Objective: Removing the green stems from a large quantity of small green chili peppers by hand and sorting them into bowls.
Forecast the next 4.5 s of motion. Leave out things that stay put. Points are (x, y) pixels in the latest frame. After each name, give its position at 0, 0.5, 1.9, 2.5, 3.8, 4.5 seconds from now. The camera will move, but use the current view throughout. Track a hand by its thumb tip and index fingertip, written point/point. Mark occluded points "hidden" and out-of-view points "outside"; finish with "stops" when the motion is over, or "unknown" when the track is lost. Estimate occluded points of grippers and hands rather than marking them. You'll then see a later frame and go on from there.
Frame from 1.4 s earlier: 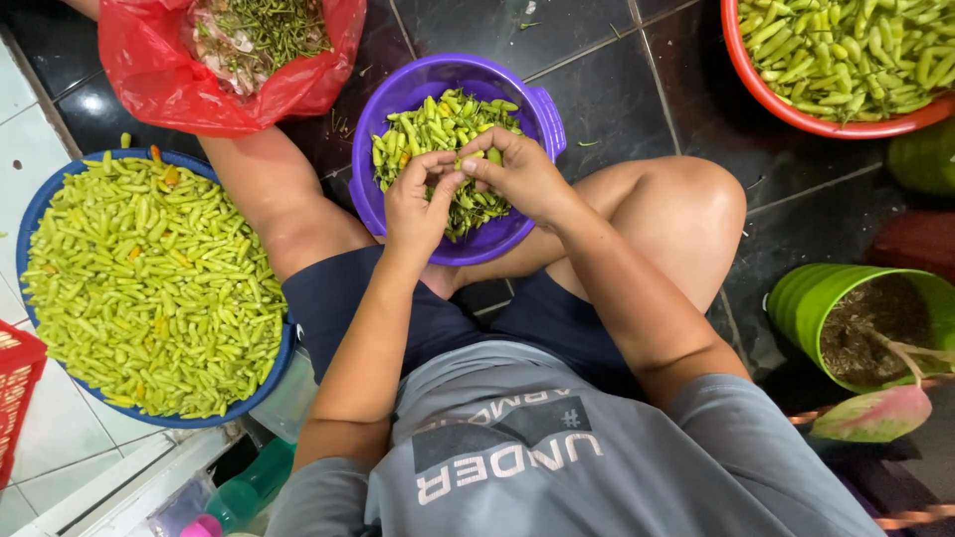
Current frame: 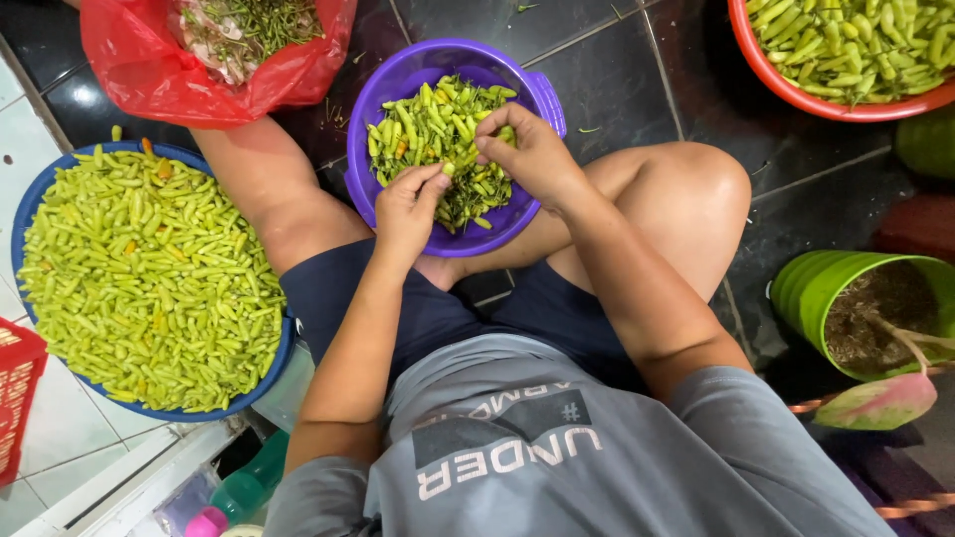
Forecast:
handful of green chili peppers: (504, 136) (482, 160) (507, 136) (478, 184) (476, 166) (499, 153)
small green chili pepper: hidden hidden (453, 197) (454, 175) hidden hidden
left hand: (443, 174)/(446, 167) (444, 169)/(450, 170) (450, 186)/(453, 184) (438, 180)/(448, 178) (434, 178)/(444, 188) (419, 176)/(421, 160)
right hand: (479, 143)/(480, 128) (448, 169)/(447, 151) (473, 135)/(475, 129) (464, 160)/(460, 162) (447, 168)/(442, 162) (483, 124)/(479, 118)

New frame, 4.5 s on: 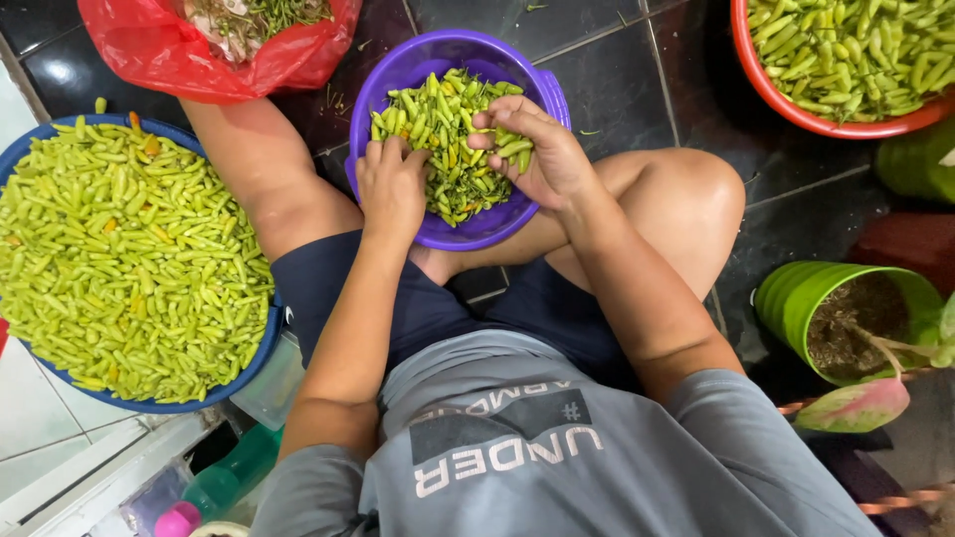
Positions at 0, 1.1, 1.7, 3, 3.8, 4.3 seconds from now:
handful of green chili peppers: (512, 146) (503, 154) (490, 153) (503, 152) (477, 165) (493, 180)
left hand: (426, 167)/(428, 151) (423, 166)/(424, 151) (424, 150)/(431, 151) (434, 142)/(428, 132) (435, 158)/(437, 163) (414, 198)/(411, 182)
right hand: (498, 117)/(494, 110) (487, 130)/(486, 125) (463, 141)/(462, 126) (490, 112)/(486, 121) (444, 177)/(447, 165) (468, 151)/(458, 134)

